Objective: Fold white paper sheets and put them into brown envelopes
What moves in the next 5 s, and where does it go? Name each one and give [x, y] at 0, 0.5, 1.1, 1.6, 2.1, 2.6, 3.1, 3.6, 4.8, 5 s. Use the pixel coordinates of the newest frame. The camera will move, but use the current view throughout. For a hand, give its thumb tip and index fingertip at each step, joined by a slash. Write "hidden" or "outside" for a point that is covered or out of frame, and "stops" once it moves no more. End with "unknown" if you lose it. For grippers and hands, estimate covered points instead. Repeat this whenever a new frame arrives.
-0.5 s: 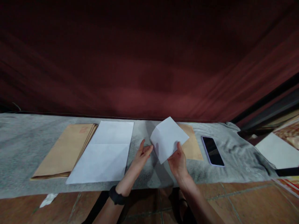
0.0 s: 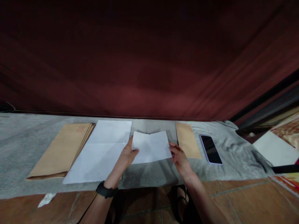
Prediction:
left hand: [139, 150]/[136, 136] [139, 152]/[134, 137] [142, 150]/[140, 138] [156, 158]/[151, 145] [153, 150]/[154, 139] [150, 149]/[148, 140] [149, 153]/[146, 142] [161, 174]/[160, 159] [163, 187]/[162, 168] [162, 189]/[161, 174]
right hand: [169, 148]/[169, 145] [173, 150]/[170, 143] [154, 158]/[155, 146] [160, 157]/[160, 145] [157, 150]/[157, 141] [156, 149]/[157, 139] [160, 155]/[162, 143] [159, 157]/[157, 146] [150, 154]/[147, 146] [140, 173]/[135, 164]

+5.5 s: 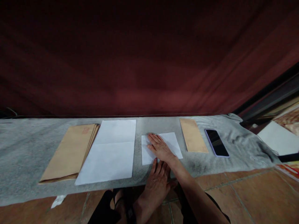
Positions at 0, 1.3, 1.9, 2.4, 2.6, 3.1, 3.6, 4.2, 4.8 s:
left hand: [176, 183]/[171, 165] [177, 162]/[180, 153] [174, 144]/[174, 136] [175, 159]/[175, 149] [173, 152]/[173, 142] [173, 155]/[173, 145] [170, 165]/[167, 150] [155, 157]/[154, 145] [172, 165]/[168, 149]
right hand: [148, 147]/[147, 137] [168, 182]/[168, 165] [173, 179]/[169, 163] [180, 162]/[174, 152] [176, 167]/[174, 154] [178, 163]/[174, 153] [177, 161]/[173, 151] [175, 154]/[179, 145] [182, 150]/[183, 148]

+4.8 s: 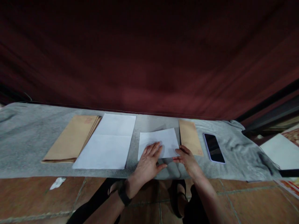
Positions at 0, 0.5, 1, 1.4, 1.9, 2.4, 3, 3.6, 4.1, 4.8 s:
folded white paper sheet: [158, 144] [160, 147] [169, 146] [162, 147] [159, 154] [160, 151] [159, 147] stops
left hand: [164, 163]/[162, 147] [156, 152]/[164, 148] [157, 145]/[163, 146] [148, 150]/[158, 149] [140, 166]/[155, 160] [150, 159]/[152, 161] [148, 150]/[148, 150] [148, 147]/[146, 139] stops
right hand: [176, 149]/[177, 148] [182, 144]/[176, 145] [176, 145]/[173, 138] [169, 151]/[167, 146] [180, 171]/[166, 160] [171, 162]/[167, 158] [170, 151]/[170, 147] [170, 149]/[171, 144] [169, 148]/[169, 142] [153, 160]/[154, 148]

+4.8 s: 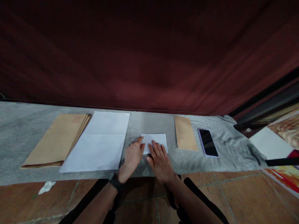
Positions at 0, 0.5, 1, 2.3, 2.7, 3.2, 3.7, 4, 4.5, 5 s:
left hand: [143, 145]/[142, 139] [156, 149]/[155, 139] [153, 155]/[149, 142] [145, 145]/[146, 136] [152, 157]/[155, 143] [152, 161]/[148, 146] [156, 159]/[158, 144] [156, 156]/[154, 143] [149, 149]/[145, 138] [149, 148]/[149, 137]
right hand: [148, 158]/[149, 146] [152, 156]/[152, 144] [157, 155]/[160, 142] [159, 146]/[162, 136] [152, 155]/[155, 141] [158, 160]/[161, 146] [154, 157]/[155, 143] [156, 154]/[157, 141] [160, 149]/[163, 138] [154, 147]/[157, 137]

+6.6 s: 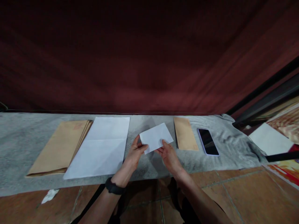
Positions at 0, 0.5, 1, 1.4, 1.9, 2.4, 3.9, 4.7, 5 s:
folded white paper sheet: [156, 138] [151, 146] stops
left hand: [149, 145]/[144, 135] [141, 150]/[138, 134] [147, 149]/[144, 138] [158, 163]/[151, 146] [150, 160]/[142, 146] [167, 157]/[164, 144] [150, 151]/[149, 139] [153, 162]/[156, 149] [152, 160]/[151, 147]
right hand: [165, 140]/[157, 138] [165, 147]/[162, 139] [152, 158]/[150, 145] [154, 160]/[155, 147] [159, 159]/[161, 146] [164, 159]/[160, 146] [156, 149]/[158, 138] [154, 161]/[155, 147] [159, 163]/[162, 148]

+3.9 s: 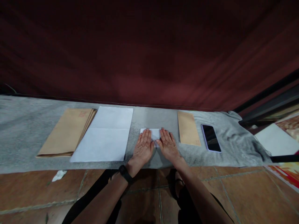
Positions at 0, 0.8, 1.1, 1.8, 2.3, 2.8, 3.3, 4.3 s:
left hand: [152, 143]/[151, 132] [154, 154]/[157, 141] [153, 152]/[153, 139] [166, 149]/[168, 139] [163, 142]/[165, 133] [159, 152]/[163, 140] [150, 151]/[148, 138] [151, 143]/[150, 132]
right hand: [158, 141]/[160, 131] [155, 152]/[157, 139] [160, 154]/[164, 140] [166, 151]/[167, 140] [163, 149]/[166, 136] [158, 153]/[161, 139] [160, 156]/[163, 141] [159, 144]/[161, 132]

